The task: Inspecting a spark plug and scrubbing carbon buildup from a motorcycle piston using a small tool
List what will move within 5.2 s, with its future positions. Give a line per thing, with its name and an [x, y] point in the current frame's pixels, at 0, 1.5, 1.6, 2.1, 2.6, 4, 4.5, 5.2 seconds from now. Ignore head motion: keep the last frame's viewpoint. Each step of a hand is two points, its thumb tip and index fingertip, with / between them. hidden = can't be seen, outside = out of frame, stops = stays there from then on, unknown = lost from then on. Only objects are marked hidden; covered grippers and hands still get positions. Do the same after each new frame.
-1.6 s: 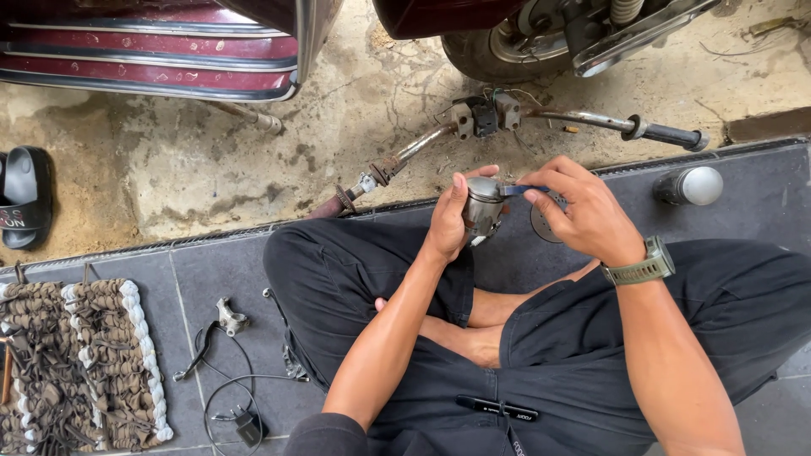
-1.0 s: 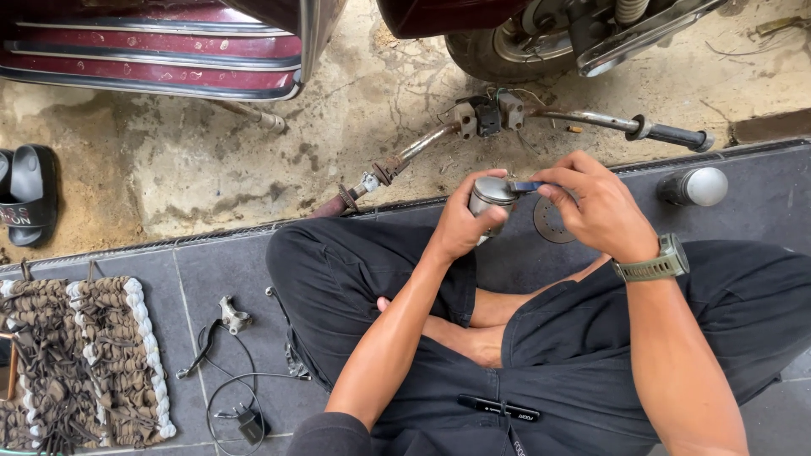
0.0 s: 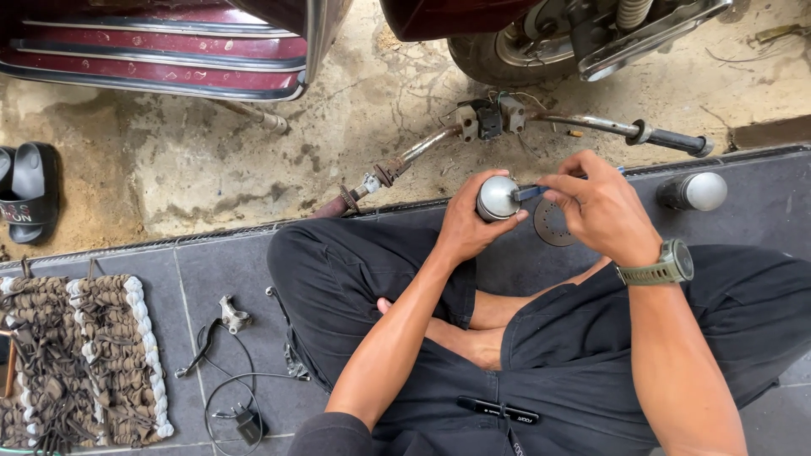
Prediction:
silver motorcycle piston: [498, 199] [481, 185] stops
small blue-handled brush: [533, 191] [506, 193] [506, 193] [514, 187] stops
left hand: [525, 215]/[507, 169] [506, 199]/[484, 154] stops
right hand: [542, 195]/[541, 189] [516, 196]/[514, 189] [518, 195]/[516, 188] [525, 189]/[521, 183] [520, 191]/[515, 186] [525, 190]/[518, 185] stops

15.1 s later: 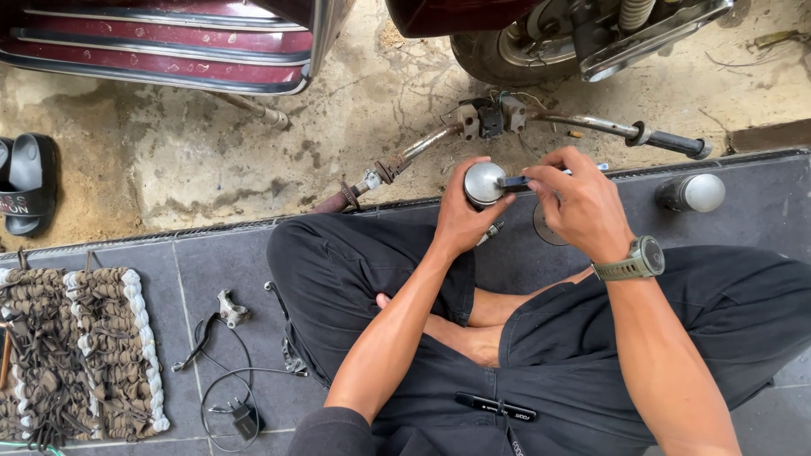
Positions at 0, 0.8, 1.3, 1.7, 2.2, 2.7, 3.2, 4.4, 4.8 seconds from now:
small blue-handled brush: [521, 181] [511, 187] [507, 188] [515, 185] [519, 183] [504, 191] [518, 180] [503, 192] [502, 190]

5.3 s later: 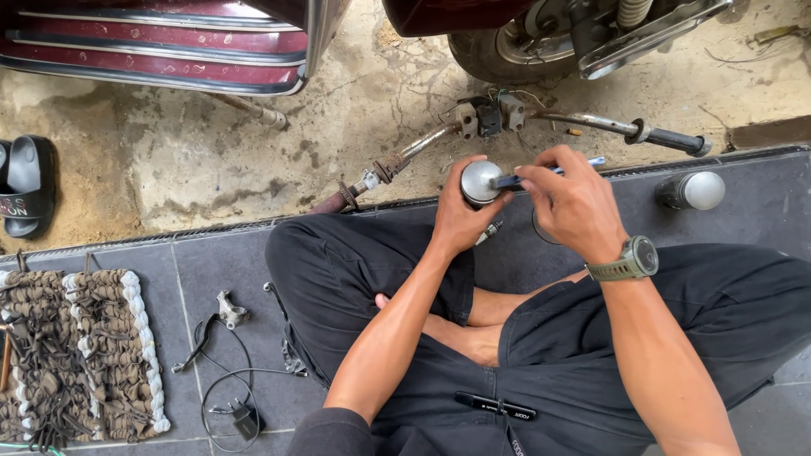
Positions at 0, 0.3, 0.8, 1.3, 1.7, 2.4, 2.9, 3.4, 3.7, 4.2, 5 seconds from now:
small blue-handled brush: [512, 181] [502, 187] [517, 179] [505, 188] [501, 187] [499, 192] [515, 182] [512, 184] [515, 180] [509, 184] [506, 185]

